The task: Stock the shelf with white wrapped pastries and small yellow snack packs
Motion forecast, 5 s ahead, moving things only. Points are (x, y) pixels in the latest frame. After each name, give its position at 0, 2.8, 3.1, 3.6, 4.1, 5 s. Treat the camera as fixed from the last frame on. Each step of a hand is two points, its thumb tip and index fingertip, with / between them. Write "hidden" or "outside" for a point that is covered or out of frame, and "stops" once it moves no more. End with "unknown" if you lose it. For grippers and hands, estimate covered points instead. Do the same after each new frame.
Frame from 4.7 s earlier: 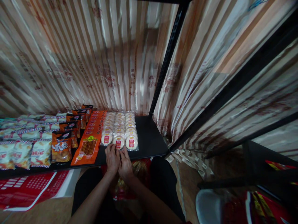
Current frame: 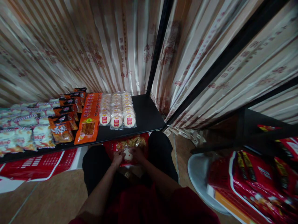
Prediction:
white wrapped round pastry with red label: (128, 154) (123, 150) (123, 151) (117, 147) (110, 140) (103, 129)
left hand: (126, 154)/(126, 151) (122, 150)/(123, 151) (122, 151)/(123, 151) (116, 149)/(118, 150) (110, 144)/(102, 140) (106, 136)/(103, 128)
right hand: (130, 151)/(130, 153) (126, 151)/(126, 152) (127, 151)/(127, 151) (122, 147)/(120, 147) (115, 140)/(114, 141) (108, 128)/(108, 129)

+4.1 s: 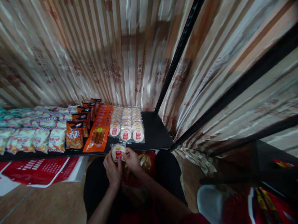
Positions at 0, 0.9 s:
white wrapped round pastry with red label: (118, 153) (113, 140)
left hand: (118, 157)/(111, 151) (115, 147)/(113, 139)
right hand: (123, 153)/(122, 154) (118, 140)/(117, 141)

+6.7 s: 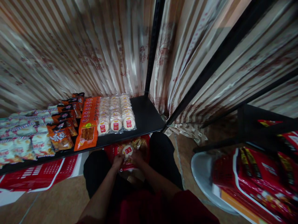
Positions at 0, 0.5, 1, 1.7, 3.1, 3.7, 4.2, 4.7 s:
white wrapped round pastry with red label: (128, 151) (125, 152) (128, 155) (128, 156) (119, 152) (121, 144) (127, 134) (130, 128)
left hand: (124, 155)/(125, 155) (124, 153)/(121, 149) (125, 156)/(125, 150) (125, 154)/(123, 152) (112, 151)/(109, 146) (116, 147)/(115, 142) (124, 138)/(125, 134) (127, 133)/(128, 128)

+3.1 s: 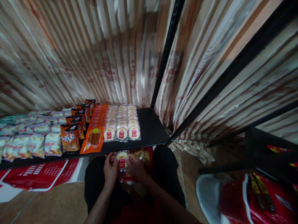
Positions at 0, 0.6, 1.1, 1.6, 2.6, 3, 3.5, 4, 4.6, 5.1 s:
white wrapped round pastry with red label: (122, 161) (125, 153) (132, 143) (135, 138) (136, 137) stops
left hand: (116, 159)/(113, 153) (120, 155)/(120, 150) (129, 147)/(130, 143) (132, 142)/(134, 138) (133, 145)/(136, 141) (133, 148)/(137, 143) (133, 148)/(137, 142) (134, 150)/(138, 143) stops
right hand: (128, 160)/(127, 162) (130, 153)/(129, 150) (137, 144)/(137, 140) (139, 140)/(139, 135) stops

